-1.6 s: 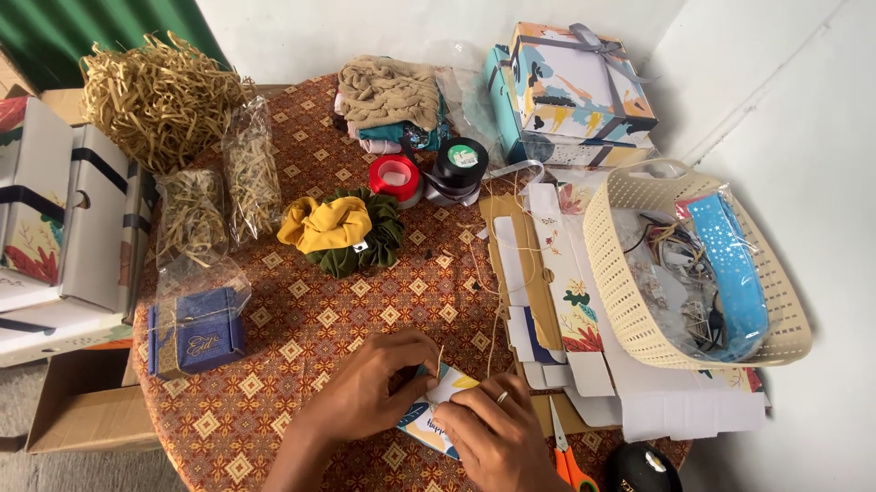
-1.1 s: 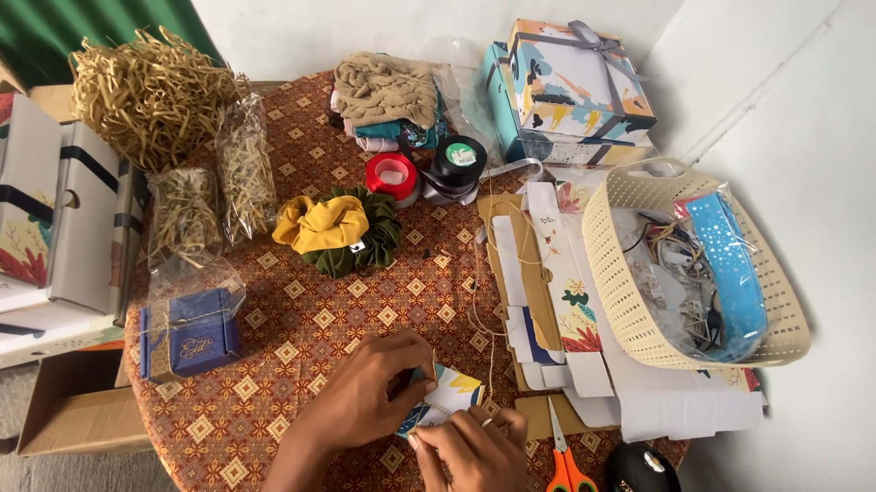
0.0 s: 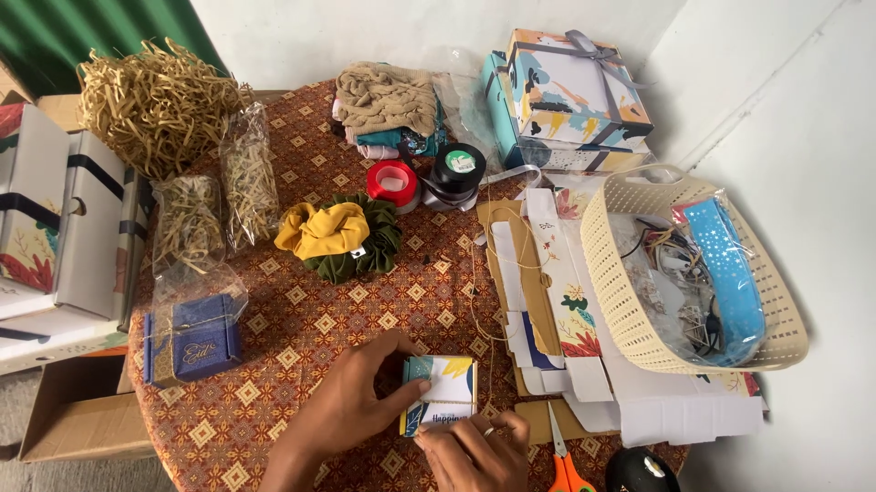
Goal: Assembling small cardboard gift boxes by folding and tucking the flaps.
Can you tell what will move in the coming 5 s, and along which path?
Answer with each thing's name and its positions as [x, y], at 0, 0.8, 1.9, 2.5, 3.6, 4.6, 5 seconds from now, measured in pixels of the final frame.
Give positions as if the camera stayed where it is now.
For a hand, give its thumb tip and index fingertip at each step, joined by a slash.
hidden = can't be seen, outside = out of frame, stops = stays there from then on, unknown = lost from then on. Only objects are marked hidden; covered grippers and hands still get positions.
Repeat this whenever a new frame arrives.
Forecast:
small patterned Happiness gift box: [439, 395] [449, 361] [455, 360] [445, 346] [437, 340] [434, 345] [430, 350]
piece of jute twine: [435, 402] [440, 376] [443, 372] [437, 356] [426, 361] [420, 361] [411, 363]
left hand: [427, 387]/[420, 366] [435, 359]/[425, 325] [442, 378]/[434, 325] [428, 362]/[418, 317] [422, 358]/[408, 309] [412, 359]/[403, 312] [402, 363]/[401, 317]
right hand: [425, 429]/[426, 438] [455, 421]/[451, 388] [448, 416]/[446, 377] [443, 425]/[442, 382] [453, 432]/[440, 428] [457, 423]/[448, 412] [462, 421]/[452, 408]

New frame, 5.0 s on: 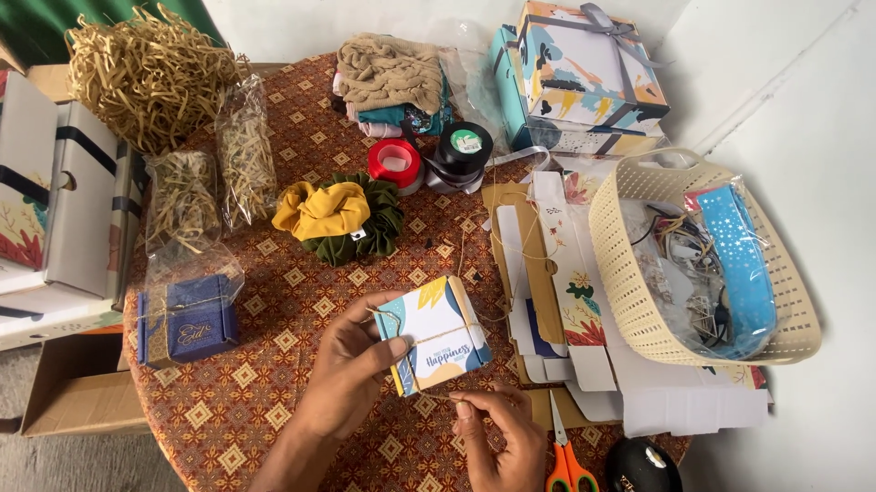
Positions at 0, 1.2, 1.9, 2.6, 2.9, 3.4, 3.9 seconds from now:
small patterned Happiness gift box: [431, 336] [431, 361] [443, 427] [437, 473] [448, 472] [451, 462] [457, 431]
piece of jute twine: [412, 348] [401, 367] [413, 424] [418, 461] [428, 456] [441, 442] [456, 411]
left hand: [402, 349]/[402, 301] [397, 373]/[410, 326] [408, 421]/[437, 375] [403, 485]/[451, 450] [414, 487]/[460, 447] [428, 476]/[464, 422] [446, 433]/[464, 387]
right hand: [463, 409]/[453, 395] [465, 411]/[460, 396] [475, 401]/[474, 398] [477, 401]/[486, 397] [485, 397]/[492, 396] [497, 395]/[503, 389] [487, 406]/[495, 405]

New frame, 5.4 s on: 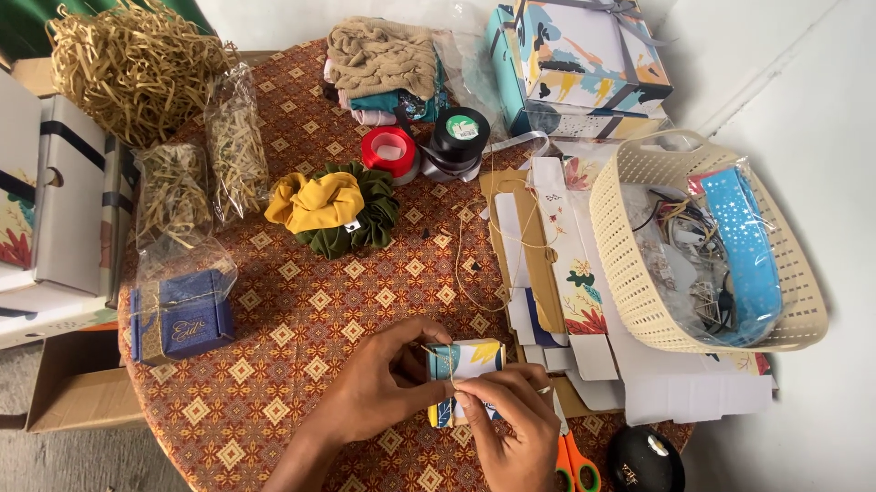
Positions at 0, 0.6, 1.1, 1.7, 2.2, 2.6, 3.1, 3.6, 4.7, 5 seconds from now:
small patterned Happiness gift box: [464, 381] [464, 373] [463, 374] [465, 373] [468, 370] [465, 369] [466, 375] [463, 384] [435, 419] [435, 420]
piece of jute twine: [452, 376] [452, 373] [450, 373] [453, 376] [451, 383] [447, 386] [444, 387] [448, 374] [434, 399] [437, 395]
left hand: [451, 391]/[452, 350] [451, 377]/[449, 333] [450, 366]/[445, 357] [446, 359]/[448, 358] [456, 363]/[455, 364] [455, 369]/[457, 356] [445, 375]/[460, 348] [452, 377]/[467, 352] [415, 359]/[490, 325] [416, 361]/[425, 375]
right hand: [464, 392]/[461, 381] [455, 390]/[458, 385] [451, 395]/[459, 394] [449, 396]/[456, 393] [441, 401]/[447, 395] [442, 403]/[445, 395] [452, 403]/[444, 390] [468, 390]/[473, 359] [438, 395]/[444, 386] [458, 392]/[455, 387]

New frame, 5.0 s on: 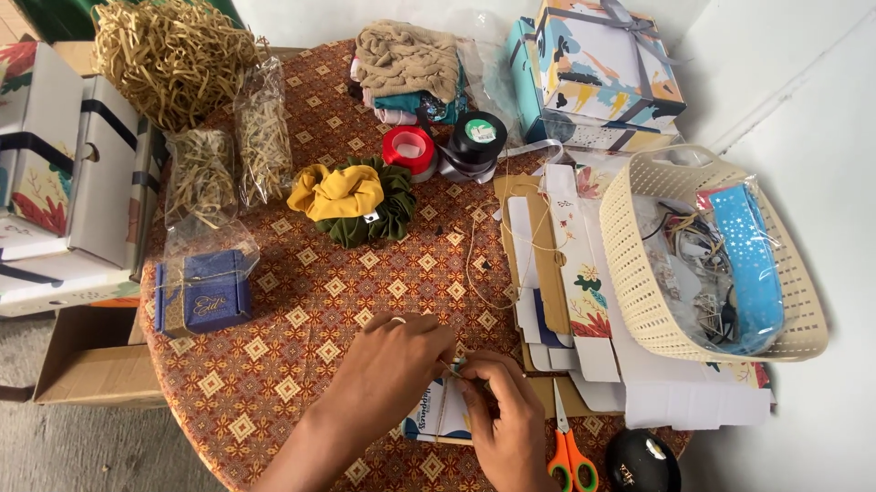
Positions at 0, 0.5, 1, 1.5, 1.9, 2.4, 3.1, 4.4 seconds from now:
left hand: [427, 349]/[436, 363] [415, 365]/[438, 350] [424, 368]/[446, 355] [416, 368]/[440, 366] [398, 366]/[439, 365] [446, 366]/[447, 373] [438, 357]/[440, 363] [440, 366]/[436, 362]

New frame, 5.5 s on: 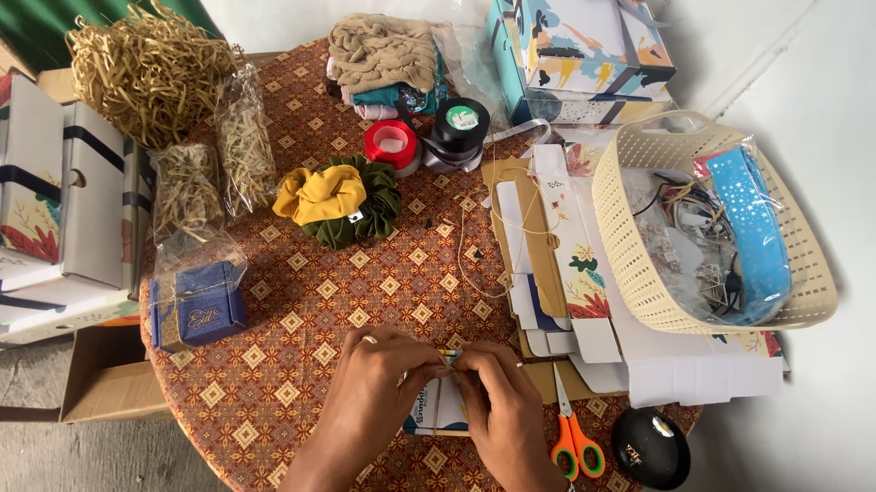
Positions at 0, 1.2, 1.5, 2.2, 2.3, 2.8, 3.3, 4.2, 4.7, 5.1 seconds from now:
left hand: [438, 372]/[441, 364] [428, 364]/[432, 351] [437, 375]/[424, 364] [439, 374]/[432, 369] [439, 377]/[436, 365] [444, 366]/[437, 364] [463, 395]/[460, 396] [449, 366]/[450, 360] [433, 360]/[433, 351] [432, 358]/[432, 350]
right hand: [463, 375]/[458, 361] [462, 376]/[458, 366] [463, 376]/[457, 365] [463, 376]/[459, 367] [465, 377]/[459, 367] [468, 377]/[460, 365] [479, 388]/[462, 360] [459, 373]/[458, 360] [439, 393]/[457, 389] [452, 383]/[459, 387]

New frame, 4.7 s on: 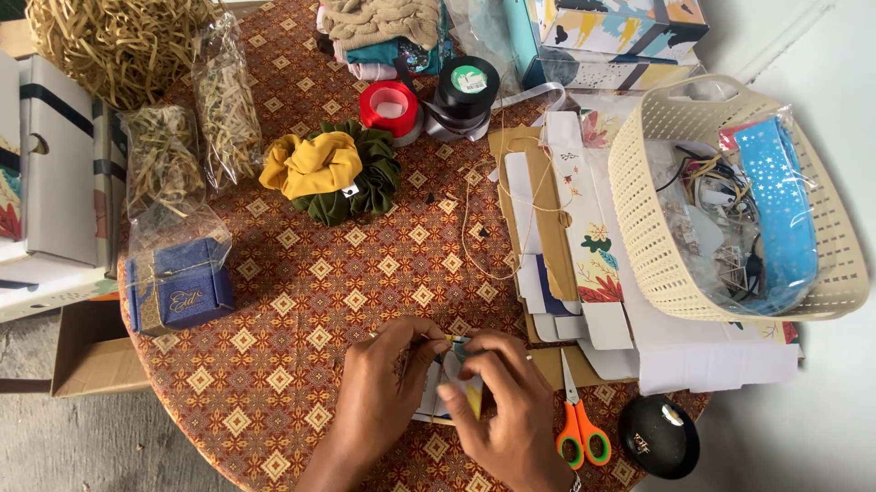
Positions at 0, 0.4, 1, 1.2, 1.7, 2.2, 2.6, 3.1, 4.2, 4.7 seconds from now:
right hand: [446, 385]/[464, 378] [459, 373]/[466, 377] [481, 358]/[487, 368] [483, 357]/[488, 366] [475, 359]/[486, 363] [482, 358]/[485, 366] [483, 364]/[486, 372] [486, 365]/[492, 375] [502, 363]/[501, 372] [501, 371]/[502, 379]

